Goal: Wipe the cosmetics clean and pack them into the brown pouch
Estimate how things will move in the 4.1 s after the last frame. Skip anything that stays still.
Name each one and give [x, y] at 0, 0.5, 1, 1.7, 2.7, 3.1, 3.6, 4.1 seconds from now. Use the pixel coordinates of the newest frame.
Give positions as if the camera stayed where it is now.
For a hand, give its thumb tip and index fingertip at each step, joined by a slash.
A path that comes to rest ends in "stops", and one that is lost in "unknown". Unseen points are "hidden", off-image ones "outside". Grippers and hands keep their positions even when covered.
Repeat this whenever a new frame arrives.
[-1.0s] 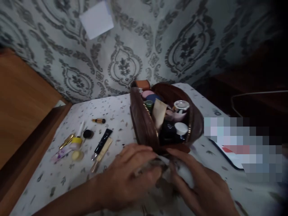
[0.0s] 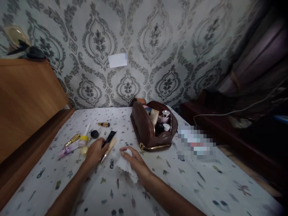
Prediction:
white wipe: [126, 164] [122, 163] [130, 167] [116, 152] [109, 152] [105, 145] [104, 146] [110, 153]
black cosmetic tube: [109, 138] [119, 141] [127, 153] [136, 147] [125, 146] [121, 152] [113, 160] [117, 155]
left hand: [108, 143]/[106, 146] [117, 151]/[118, 150] [126, 170]/[128, 151] [118, 152]/[119, 145] [108, 141]/[109, 145] [109, 143]/[106, 141] [105, 141]/[106, 142] [114, 148]/[114, 146]
right hand: [124, 150]/[122, 151] [123, 148]/[122, 144] [128, 146]/[122, 142] [133, 146]/[132, 144] [133, 144]/[132, 143] [127, 154]/[125, 149] [123, 167]/[115, 164] [122, 166]/[115, 162]

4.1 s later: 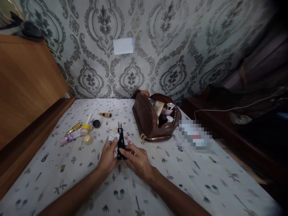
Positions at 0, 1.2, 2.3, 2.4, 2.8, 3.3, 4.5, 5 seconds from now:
white wipe: [113, 141] hidden [120, 151] [121, 151] [124, 154] [125, 156] [160, 140] hidden
black cosmetic tube: [121, 143] [122, 138] [129, 149] [134, 146] [137, 142] [147, 137] [192, 102] [175, 106]
right hand: [126, 153]/[119, 149] [126, 149]/[126, 150] [136, 137]/[135, 139] [138, 134]/[140, 139] [139, 133]/[142, 139] [144, 138]/[139, 138] [186, 108]/[187, 108] [171, 109]/[176, 111]

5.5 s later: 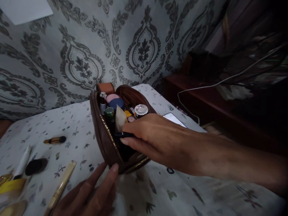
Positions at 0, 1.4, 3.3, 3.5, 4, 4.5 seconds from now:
white wipe: hidden [118, 213] outside outside outside outside
beige cosmetic tube: [61, 187] [61, 187] [47, 193] [46, 198] outside outside
left hand: [98, 196]/[119, 179] [94, 203]/[117, 179] outside/[39, 213] outside outside outside/[47, 196]
right hand: [123, 141]/[134, 150] [122, 134]/[120, 140] unknown

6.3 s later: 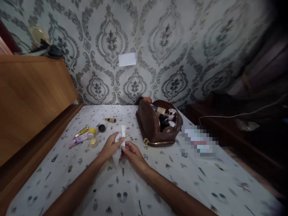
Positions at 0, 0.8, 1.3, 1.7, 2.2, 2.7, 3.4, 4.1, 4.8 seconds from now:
white wipe: [117, 150] [106, 149] [113, 151] [116, 151] [119, 151] [118, 150] [119, 154] [119, 153] [118, 156]
white cosmetic tube: [123, 135] [114, 150] [118, 144] [120, 140] [130, 143] [146, 131] [172, 119] [165, 123] [164, 123]
left hand: [125, 137]/[123, 138] [113, 134]/[114, 134] [117, 135]/[123, 137] unknown
right hand: [122, 145]/[121, 145] [119, 159]/[117, 160] [121, 156]/[119, 156] [121, 152]/[124, 154] [136, 137]/[131, 138] [156, 125]/[149, 124] [177, 112]/[172, 115] [166, 120]/[168, 125] [167, 119]/[168, 125]

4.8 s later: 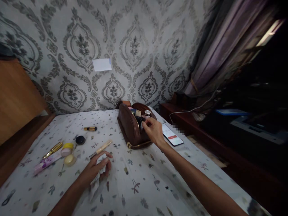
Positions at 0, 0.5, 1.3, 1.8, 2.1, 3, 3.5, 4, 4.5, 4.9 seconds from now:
white wipe: [99, 171] [97, 170] [83, 148] [57, 147] [63, 146] [97, 157] [95, 156] [92, 156] [94, 164] [92, 162]
small jar with yellow lid: [67, 149] [67, 149] [67, 149] [67, 149] [68, 146] [103, 150] [100, 152] [98, 160] [101, 153] [100, 154]
left hand: [111, 155]/[112, 158] [104, 152]/[110, 157] [85, 143]/[87, 143] [61, 143]/[63, 140] [69, 144]/[67, 142] [103, 154]/[103, 147] [101, 152]/[99, 152] [96, 146]/[96, 152] [92, 144]/[100, 144] [94, 145]/[96, 150]
right hand: [144, 122]/[145, 127] [141, 122]/[143, 122] [96, 157]/[100, 163] [97, 158]/[101, 163] [98, 158]/[101, 164] [96, 163]/[97, 151] [100, 166]/[95, 153] [93, 169]/[92, 156] [95, 161]/[98, 147] [96, 160]/[98, 146]

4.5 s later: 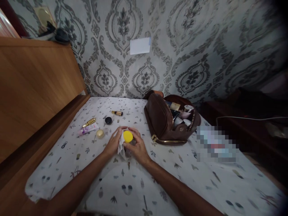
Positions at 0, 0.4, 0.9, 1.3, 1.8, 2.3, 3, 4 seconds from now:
white wipe: [121, 144] [119, 142] [117, 142] [116, 141] [114, 147] [115, 145] [115, 149] [137, 143]
small jar with yellow lid: [128, 137] [126, 137] [125, 137] [122, 142] [123, 140] [123, 141] [123, 144] [158, 126]
left hand: [121, 127]/[128, 129] [123, 128]/[123, 133] [124, 128]/[125, 133] [124, 130]/[123, 133] [125, 128]/[125, 136] [124, 129]/[122, 133] [125, 130]/[124, 133] [151, 120]/[148, 127]
right hand: [122, 142]/[125, 131] [122, 141]/[125, 130] [124, 141]/[126, 128] [119, 148]/[121, 136] [120, 146]/[122, 133] [120, 146]/[123, 136] [118, 151]/[120, 138] [150, 133]/[155, 123]

